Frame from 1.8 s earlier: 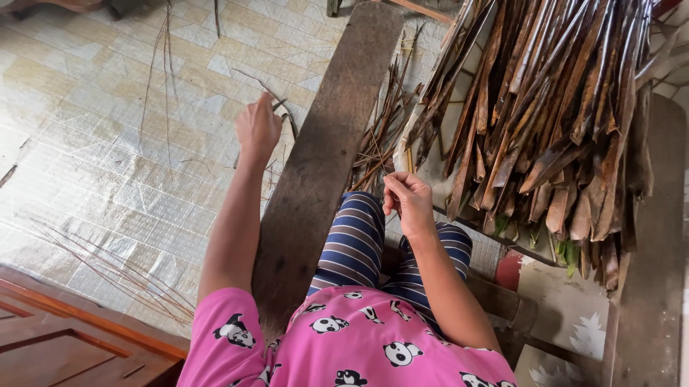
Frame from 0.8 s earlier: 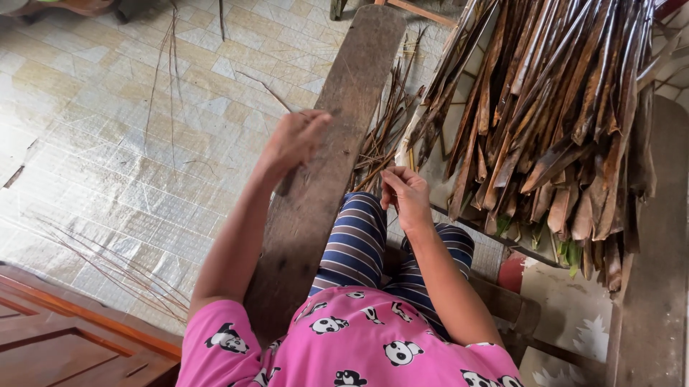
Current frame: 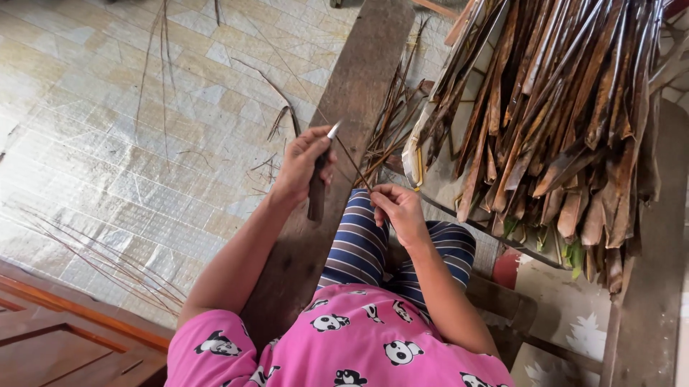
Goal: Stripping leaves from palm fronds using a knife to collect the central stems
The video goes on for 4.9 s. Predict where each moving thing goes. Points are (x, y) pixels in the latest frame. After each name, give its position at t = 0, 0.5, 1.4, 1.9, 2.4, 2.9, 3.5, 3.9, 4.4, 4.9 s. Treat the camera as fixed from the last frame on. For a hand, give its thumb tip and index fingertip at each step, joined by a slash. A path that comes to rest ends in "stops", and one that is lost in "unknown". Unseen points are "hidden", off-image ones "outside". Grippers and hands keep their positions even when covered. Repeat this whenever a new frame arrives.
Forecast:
small knife with dark wooden handle: (321, 172) (341, 204) (339, 202) (337, 203) (329, 194) (315, 182) (266, 149) (343, 203) (338, 202) (332, 198)
thin palm leaf stem: (342, 145) (355, 137) (344, 131) (342, 131) (338, 134) (343, 157) (348, 147) (344, 125) (348, 141) (346, 152)
left hand: (329, 141)/(335, 131) (362, 176)/(368, 166) (361, 173)/(366, 167) (360, 174)/(364, 167) (353, 165)/(355, 162) (334, 149)/(335, 148) (265, 116)/(266, 107) (362, 174)/(365, 164) (362, 172)/(362, 171) (357, 171)/(359, 169)
right hand: (371, 195)/(370, 193) (374, 178)/(371, 178) (374, 179)/(377, 176) (373, 179)/(374, 178) (370, 182)/(371, 180) (375, 194)/(375, 192) (386, 200)/(387, 199) (375, 180)/(374, 180) (369, 179)/(367, 184) (371, 188)/(369, 192)

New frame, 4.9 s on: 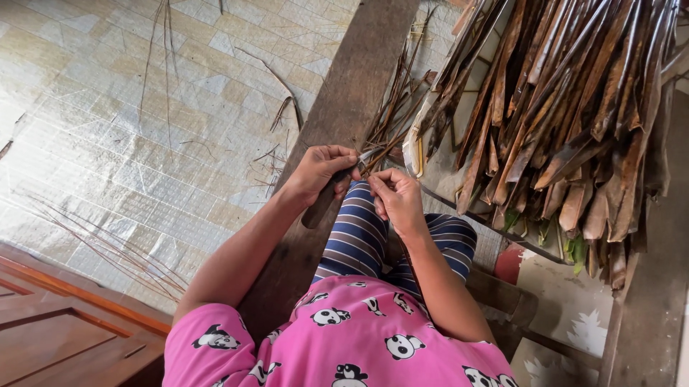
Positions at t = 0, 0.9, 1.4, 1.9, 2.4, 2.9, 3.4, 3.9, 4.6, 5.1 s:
small knife with dark wooden handle: (332, 186) (278, 142) (338, 194) (316, 177) (323, 181) (332, 186) (298, 154) (341, 194) (317, 168) (293, 149)
thin palm leaf stem: (347, 140) (340, 164) (348, 120) (338, 128) (342, 121) (343, 127) (351, 150) (347, 126) (347, 160) (361, 128)
left hand: (357, 159)/(359, 157) (282, 110)/(280, 100) (361, 169)/(367, 163) (336, 145)/(341, 140) (338, 144)/(343, 131) (356, 161)/(362, 154) (303, 118)/(306, 110) (364, 164)/(372, 155) (334, 136)/(340, 128) (291, 108)/(296, 90)
right hand: (371, 177)/(369, 181) (381, 205)/(380, 209) (375, 177)/(374, 178) (375, 191)/(373, 192) (388, 188)/(388, 187) (379, 180)/(381, 177) (387, 198)/(389, 196) (381, 168)/(383, 167) (387, 196)/(390, 195) (404, 206)/(405, 204)

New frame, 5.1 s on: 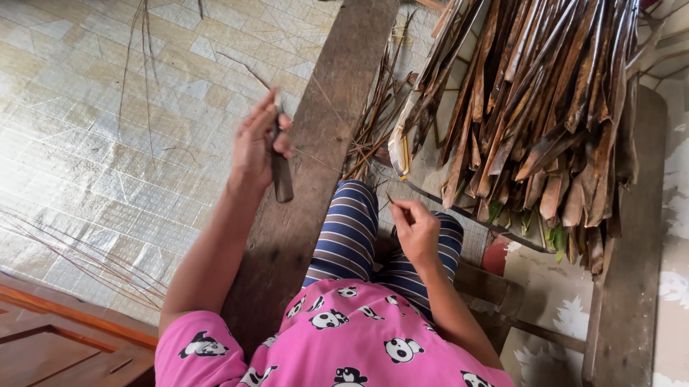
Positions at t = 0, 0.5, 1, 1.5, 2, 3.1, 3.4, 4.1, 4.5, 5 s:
small knife with dark wooden handle: (280, 151) (330, 197) (302, 167) (271, 138) (250, 111) (353, 91) (343, 99) (348, 114) (329, 173) (313, 171)
thin palm leaf stem: (347, 129) (335, 123) (340, 143) (331, 151) (381, 164) (409, 163) (405, 153) (405, 133) (373, 112) (343, 148)
left hand: (276, 110)/(281, 92) (352, 165)/(361, 156) (316, 132)/(322, 123) (278, 99)/(283, 89) (251, 71)/(252, 60) (365, 97)/(360, 96) (394, 66)/(379, 84) (375, 105)/(367, 113) (348, 150)/(356, 149) (328, 141)/(334, 130)
right hand: (391, 204)/(392, 202) (372, 178)/(373, 175) (378, 195)/(378, 194) (408, 224)/(406, 221) (440, 253)/(436, 251) (428, 251)/(425, 249) (429, 249)/(425, 248) (419, 211)/(416, 213) (397, 203)/(393, 203) (359, 183)/(354, 181)

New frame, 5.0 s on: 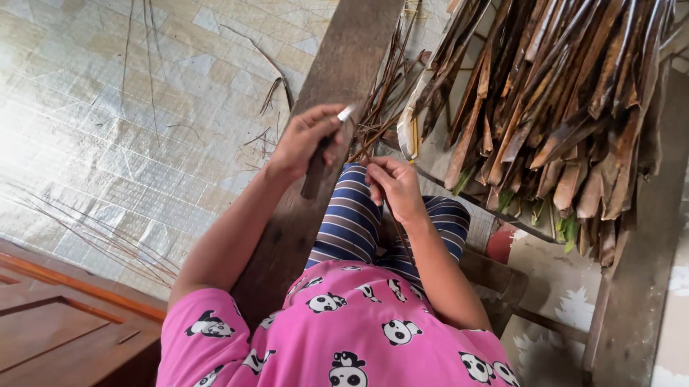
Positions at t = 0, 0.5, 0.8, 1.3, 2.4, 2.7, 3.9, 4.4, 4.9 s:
small knife with dark wooden handle: (322, 153) (339, 172) (349, 176) (348, 174) (307, 89) (309, 65) (317, 131) (334, 135) (354, 164)
thin palm leaf stem: (354, 129) (361, 99) (352, 98) (360, 92) (356, 108) (371, 94) (388, 86) (384, 86) (373, 89)
left hand: (338, 121)/(345, 109) (358, 140)/(366, 126) (367, 147)/(372, 136) (365, 145)/(371, 137) (313, 55)/(320, 44) (310, 31)/(311, 17) (330, 97)/(331, 96) (342, 98)/(349, 98) (375, 134)/(379, 128)
right hand: (370, 166)/(364, 164) (378, 154)/(376, 150) (376, 148)/(377, 147) (377, 150)/(375, 149) (386, 175)/(382, 176) (392, 178)/(389, 180) (400, 179)/(397, 173) (395, 169)/(391, 165) (384, 143)/(381, 141)

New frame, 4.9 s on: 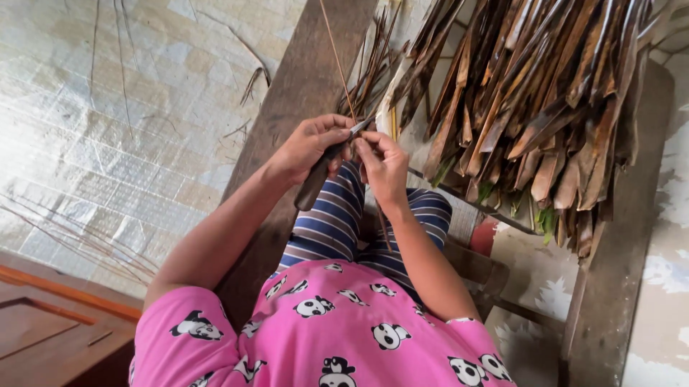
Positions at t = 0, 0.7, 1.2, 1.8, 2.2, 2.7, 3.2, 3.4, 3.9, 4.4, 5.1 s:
small knife with dark wooden handle: (327, 163) (286, 139) (317, 171) (313, 166) (276, 134) (245, 110) (311, 172) (312, 172) (276, 134) (318, 179) (308, 139)
thin palm leaf stem: (344, 86) (314, 94) (329, 86) (331, 108) (314, 105) (311, 118) (325, 89) (322, 89) (309, 102) (332, 87) (337, 86)
left hand: (348, 133)/(352, 127) (307, 103)/(309, 95) (340, 132)/(349, 118) (337, 130)/(341, 124) (294, 95)/(295, 89) (249, 72)/(251, 58) (337, 141)/(344, 131) (337, 141)/(343, 133) (289, 90)/(293, 77) (344, 150)/(352, 141) (333, 103)/(338, 101)
right hand: (357, 142)/(354, 140) (358, 172)/(355, 166) (354, 140)/(352, 131) (347, 140)/(348, 135) (343, 157)/(344, 151) (355, 174)/(356, 167) (349, 149)/(350, 143) (348, 153)/(351, 147) (351, 174)/(352, 166) (355, 159)/(355, 155) (366, 183)/(365, 177)

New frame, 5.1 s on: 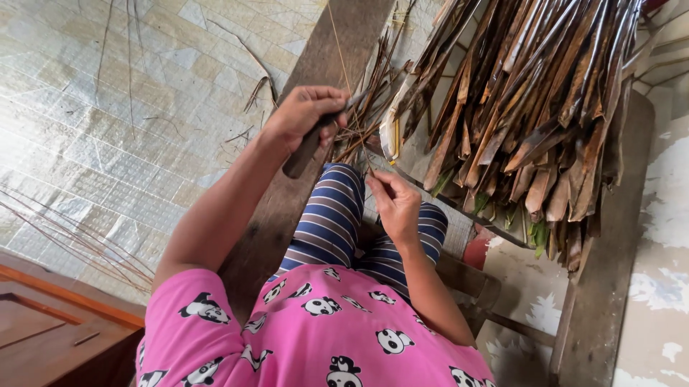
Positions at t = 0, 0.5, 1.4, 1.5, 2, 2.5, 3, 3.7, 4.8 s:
small knife with dark wooden handle: (318, 134) (282, 73) (306, 189) (308, 188) (299, 161) (310, 180) (311, 180) (286, 169) (307, 175)
thin palm leaf stem: (348, 86) (368, 115) (326, 106) (323, 104) (315, 95) (309, 85) (308, 93) (304, 110) (319, 88)
left hand: (343, 102)/(347, 100) (297, 25)/(302, 32) (337, 146)/(347, 150) (339, 150)/(347, 153) (314, 125)/(322, 113) (333, 149)/(338, 138) (332, 147)/(336, 141) (310, 129)/(312, 129) (330, 146)/(336, 138)
right hand: (370, 180)/(370, 174) (390, 218)/(385, 212) (352, 168)/(344, 164) (352, 169)/(346, 166) (355, 178)/(346, 180) (344, 148)/(345, 145) (342, 151)/(341, 147) (340, 171)/(338, 167) (341, 146)/(333, 155)

